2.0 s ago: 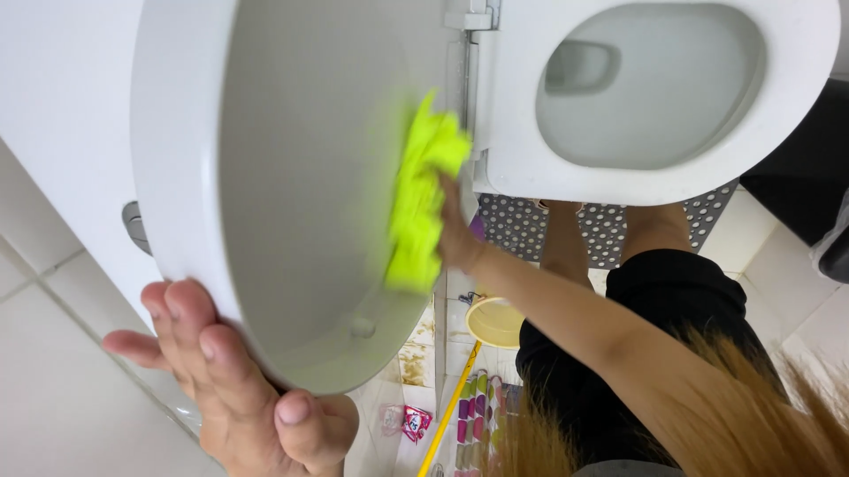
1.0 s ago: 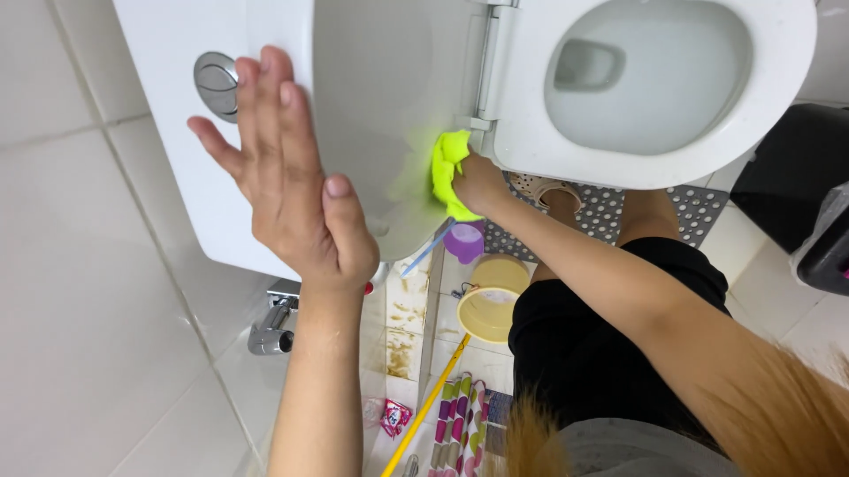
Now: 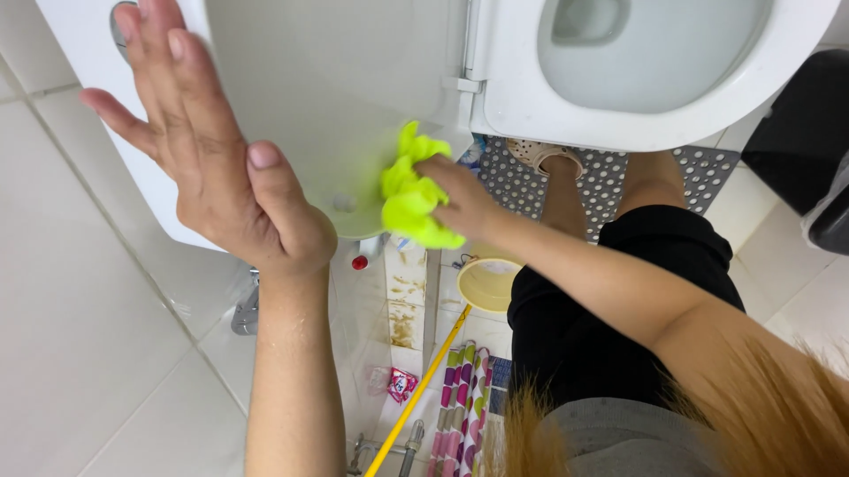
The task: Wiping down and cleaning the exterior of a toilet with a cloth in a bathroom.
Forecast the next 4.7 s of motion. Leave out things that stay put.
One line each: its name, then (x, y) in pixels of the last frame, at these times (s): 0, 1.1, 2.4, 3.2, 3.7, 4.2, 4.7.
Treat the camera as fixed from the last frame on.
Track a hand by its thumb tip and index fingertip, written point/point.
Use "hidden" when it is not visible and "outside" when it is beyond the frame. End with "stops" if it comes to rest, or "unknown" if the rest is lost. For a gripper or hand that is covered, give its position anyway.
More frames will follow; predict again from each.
neon yellow cloth: (414, 192) (432, 170) (567, 170) (651, 199) (719, 174) (679, 179) (603, 161)
left hand: (256, 136)/(186, 24) (252, 133)/(197, 30) (549, 153)/(534, 145) (573, 135)/(709, 96) (801, 163)/(747, 179) (733, 160)/(707, 164) (571, 109)/(586, 104)
right hand: (425, 203)/(415, 170) (440, 182)/(432, 167) (597, 173)/(587, 141) (597, 248)/(627, 243) (651, 265)/(661, 250) (640, 247)/(638, 220) (602, 206)/(645, 159)

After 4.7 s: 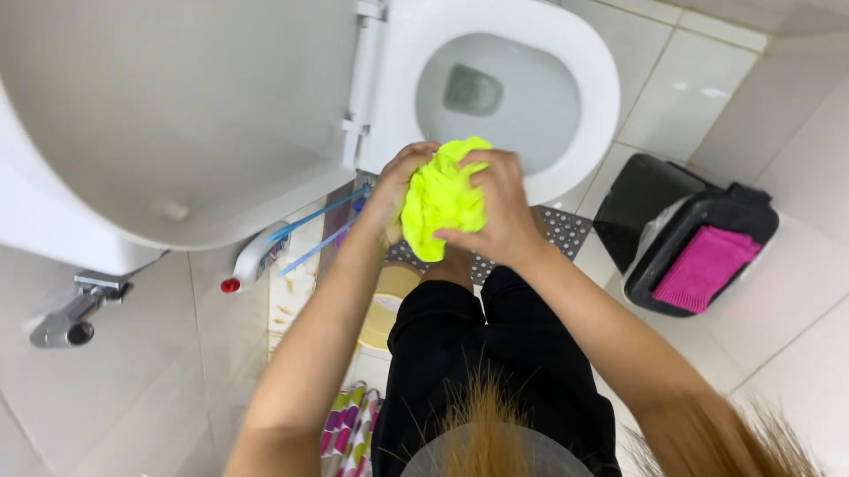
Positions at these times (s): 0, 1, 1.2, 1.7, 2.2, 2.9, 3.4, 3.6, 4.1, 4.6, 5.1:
neon yellow cloth: (444, 196) (368, 232) (353, 265) (435, 195) (511, 165) (494, 182) (401, 184) (400, 248) (364, 79) (416, 18) (600, 88)
left hand: (426, 150)/(441, 149) (291, 291)/(304, 290) (246, 306)/(261, 285) (380, 266)/(380, 243) (376, 258)/(345, 183) (354, 240)/(358, 235) (424, 251)/(413, 213) (409, 280)/(398, 240) (351, 201)/(318, 171) (399, 175)/(391, 137) (400, 193)/(399, 152)
right hand: (435, 232)/(466, 196) (418, 213)/(425, 204) (407, 250)/(409, 206) (523, 190)/(521, 155) (698, 133)/(720, 123) (682, 167)/(693, 152) (446, 243)/(434, 217) (407, 260)/(403, 227) (346, 93)/(372, 32) (399, 25)/outside (585, 94)/(616, 67)

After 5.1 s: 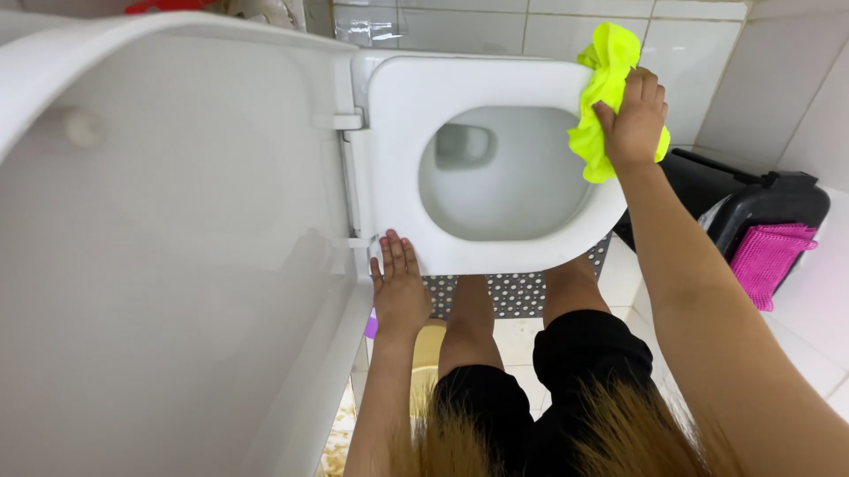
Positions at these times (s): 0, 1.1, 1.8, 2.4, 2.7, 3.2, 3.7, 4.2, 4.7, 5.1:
neon yellow cloth: (608, 101) (585, 205) (433, 222) (431, 232) (418, 229) (410, 241) (371, 249) (393, 252) (382, 184) (374, 109)
left hand: (415, 284)/(400, 238) (400, 281)/(384, 232) (377, 254)/(378, 221) (350, 357)/(340, 316) outside (201, 444)/(188, 413) (243, 435)/(231, 421) (210, 440)/(211, 420) (200, 443)/(205, 421) (220, 436)/(226, 435)
right hand: (592, 111)/(621, 73) (566, 213)/(612, 189) (419, 261)/(399, 241) (429, 265)/(398, 256) (403, 265)/(376, 255) (406, 267)/(395, 263) (329, 288)/(318, 252) (385, 261)/(367, 245) (388, 176)/(385, 140) (355, 103)/(340, 62)

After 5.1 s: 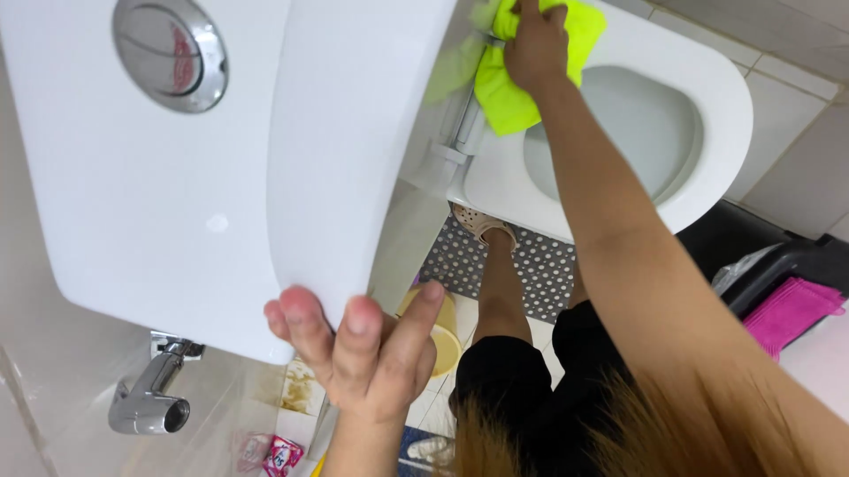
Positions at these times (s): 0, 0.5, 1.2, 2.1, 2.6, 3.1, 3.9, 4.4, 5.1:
neon yellow cloth: (531, 60) (555, 35) (523, 140) (705, 259) (796, 279) (795, 261) (599, 248) (576, 90) outside
white toilet seat: (608, 130) (608, 130) (608, 130) (608, 130) (609, 135) (648, 167) (462, 138) (480, 111) (501, 81)
left hand: (424, 286)/(442, 285) (395, 291)/(444, 286) (393, 264)/(455, 246) (689, 272)/(726, 243) (679, 224)/(704, 176) (751, 335)/(799, 264) (488, 241)/(546, 209) (481, 239)/(519, 206) (494, 256)/(508, 248)
right hand: (515, 47)/outside (528, 44)/outside (503, 163)/(503, 116) (719, 274)/(726, 244) (821, 292)/(831, 267) (833, 285)/(842, 252) (609, 311)/(617, 249) (488, 124)/(574, 34) outside

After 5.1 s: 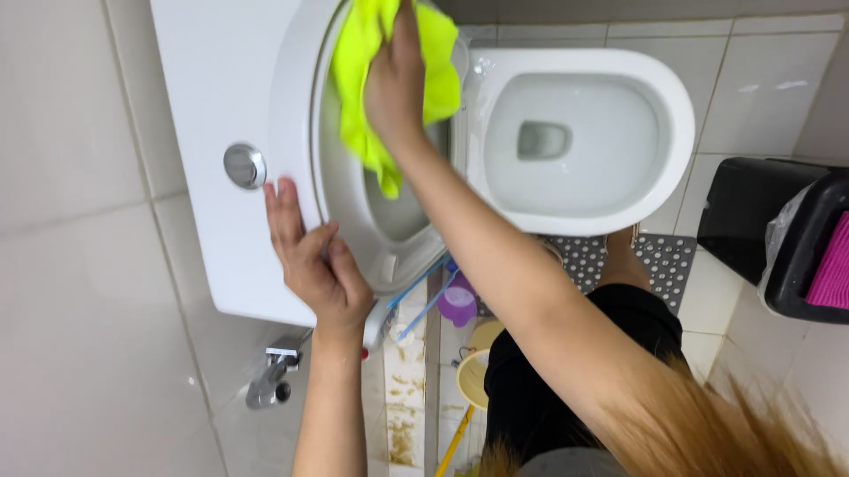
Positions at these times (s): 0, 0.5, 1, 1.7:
neon yellow cloth: (391, 86) (425, 75) (460, 125) (469, 242)
white toilet seat: (391, 146) (385, 140) (390, 142) (370, 132)
left hand: (325, 237)/(330, 231) (324, 236)/(327, 236) (326, 235)/(327, 237) (311, 219)/(308, 219)
right hand: (398, 16)/(391, 8) (401, 73)/(433, 31) (463, 98)/(458, 92) (482, 244)/(482, 229)

